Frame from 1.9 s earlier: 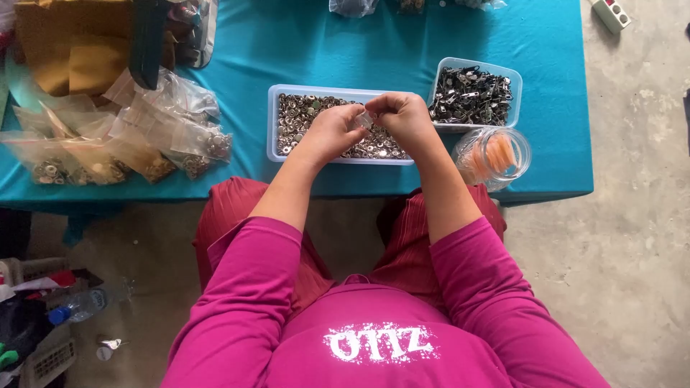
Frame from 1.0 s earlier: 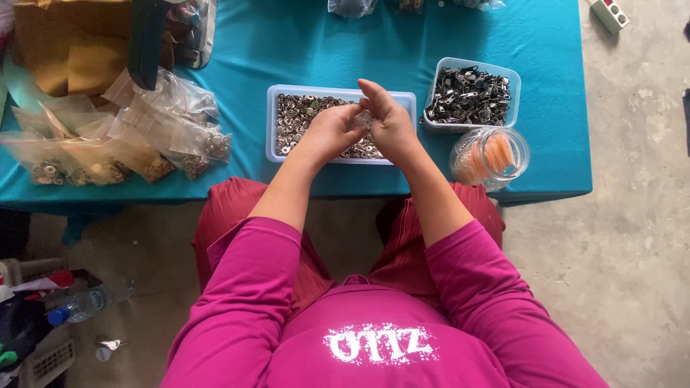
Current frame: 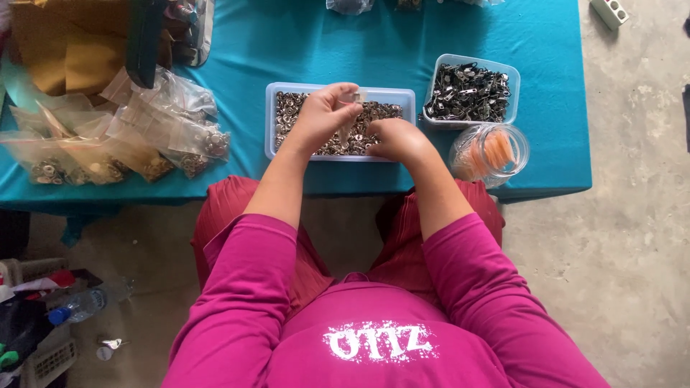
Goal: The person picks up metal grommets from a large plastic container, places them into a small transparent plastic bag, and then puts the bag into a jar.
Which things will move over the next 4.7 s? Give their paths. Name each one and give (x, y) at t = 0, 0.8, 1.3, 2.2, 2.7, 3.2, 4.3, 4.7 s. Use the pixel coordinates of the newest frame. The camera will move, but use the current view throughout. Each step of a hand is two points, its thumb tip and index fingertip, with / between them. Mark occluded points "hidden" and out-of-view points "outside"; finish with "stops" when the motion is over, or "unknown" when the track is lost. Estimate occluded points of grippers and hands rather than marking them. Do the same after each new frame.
small clear plastic bag: (348, 113) (340, 107) (351, 115) (361, 122) stops
left hand: (361, 110)/(359, 91) (351, 111)/(346, 89) (358, 127)/(357, 103) (365, 136)/(367, 110) stops
right hand: (368, 149)/(365, 134) (372, 119)/(368, 113) (387, 113)/(383, 100) (377, 118)/(373, 107) (378, 118)/(376, 107) (381, 118)/(377, 106) (379, 114)/(367, 107) (378, 117)/(368, 107)

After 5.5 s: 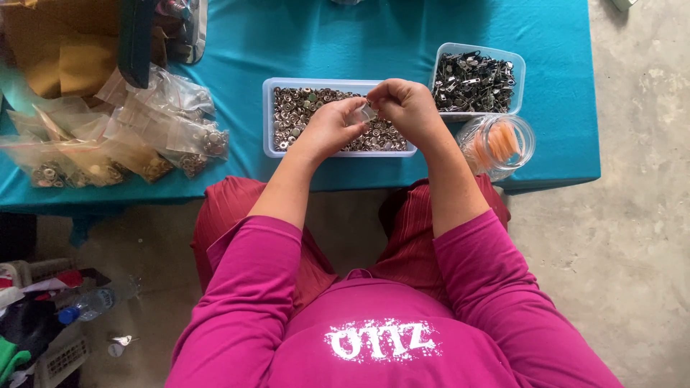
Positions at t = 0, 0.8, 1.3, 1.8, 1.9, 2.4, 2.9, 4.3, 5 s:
small clear plastic bag: (362, 113) (372, 98) (363, 103) (306, 90) (268, 87) (204, 101) hidden hidden hidden
small clear plastic bag: hidden hidden hidden hidden hidden hidden hidden (361, 119) (354, 104)
left hand: (366, 129)/(369, 102) (375, 121)/(387, 101) (377, 125)/(376, 105) (306, 88)/(314, 85) (270, 80)/(276, 83) (196, 91)/(205, 104) (215, 86)/(180, 60) (360, 105)/(366, 107) (354, 97)/(355, 97)
right hand: (381, 104)/(368, 97) (384, 87)/(389, 62) (374, 89)/(381, 93) (377, 95)/(375, 84) (379, 99)/(377, 88) (499, 98)/(498, 90) (506, 138)/(512, 139) (381, 94)/(383, 87) (363, 103)/(359, 95)

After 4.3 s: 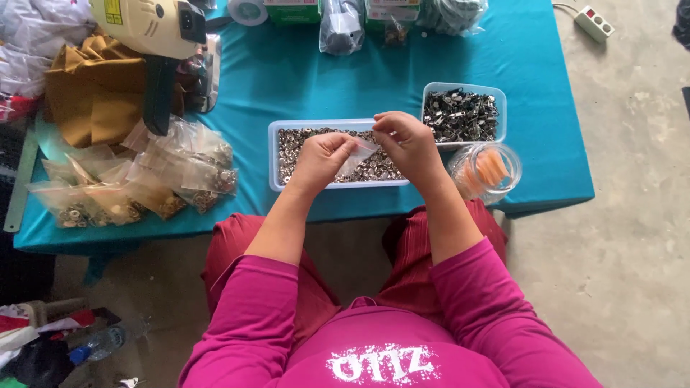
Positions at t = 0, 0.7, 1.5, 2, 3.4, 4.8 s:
small clear plastic bag: (357, 155) (350, 142) (326, 184) (330, 194) (309, 127) (326, 143)
left hand: (355, 143)/(362, 144) (350, 136)/(351, 137) (353, 151)/(362, 164) (361, 181)/(365, 187) (320, 131)/(317, 108) (338, 159)/(334, 131)
right hand: (374, 133)/(375, 127) (358, 141)/(354, 134) (358, 165)/(344, 162) (353, 169)/(370, 204) (333, 179)/(348, 182) (362, 139)/(357, 130)

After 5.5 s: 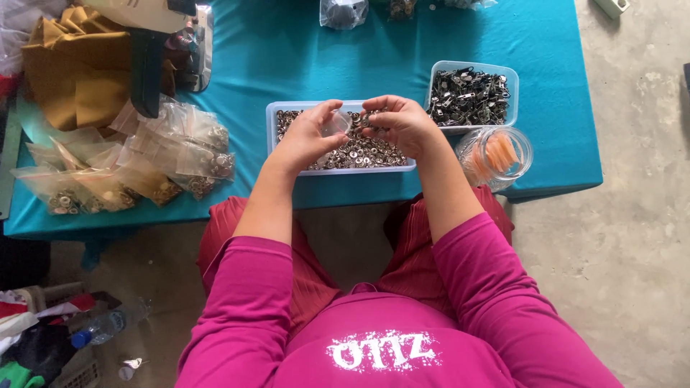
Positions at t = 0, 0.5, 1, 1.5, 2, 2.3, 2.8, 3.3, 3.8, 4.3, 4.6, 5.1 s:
left hand: (344, 141)/(342, 105) (351, 142)/(354, 111) (352, 141)/(356, 108) (352, 141)/(357, 111) (352, 141)/(358, 111) (352, 141)/(357, 112) (351, 140)/(358, 113) (352, 140)/(357, 111) (350, 137)/(356, 105) (351, 138)/(358, 110) stops

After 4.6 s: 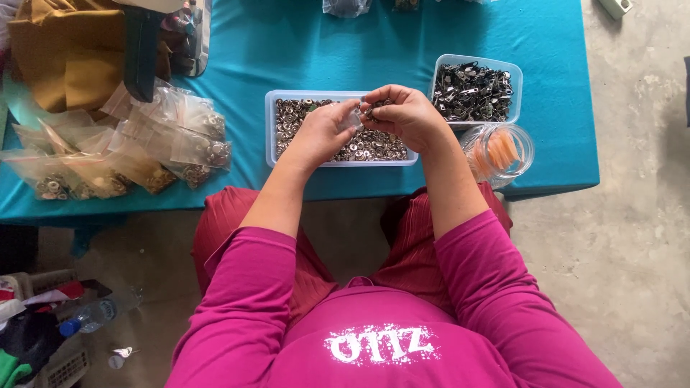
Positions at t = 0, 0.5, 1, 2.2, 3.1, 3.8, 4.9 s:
left hand: (353, 131)/(360, 102) (356, 132)/(366, 102) (353, 130)/(362, 103) (353, 130)/(365, 104) (353, 131)/(363, 104) (353, 128)/(364, 101) (341, 122)/(350, 92)
right hand: (371, 114)/(366, 97) (375, 119)/(369, 96) (373, 113)/(368, 94) (371, 110)/(366, 97) (370, 118)/(364, 96) (372, 108)/(365, 95) (357, 153)/(352, 142)

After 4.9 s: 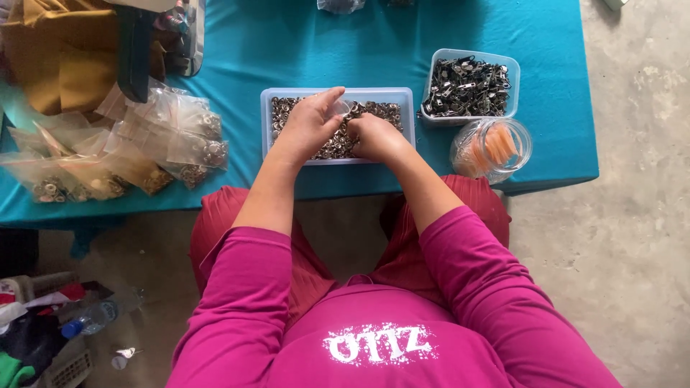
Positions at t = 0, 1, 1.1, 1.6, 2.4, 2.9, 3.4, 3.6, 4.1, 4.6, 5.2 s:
left hand: (337, 119)/(346, 89) (342, 122)/(349, 93) (342, 122)/(351, 95) (348, 126)/(355, 98) stops
right hand: (355, 150)/(349, 139) (373, 110)/(369, 86) (372, 108)/(369, 88) (371, 108)/(364, 91) (368, 108)/(361, 93) (370, 109)/(362, 93) (369, 105)/(362, 91) (369, 111)/(361, 93) stops

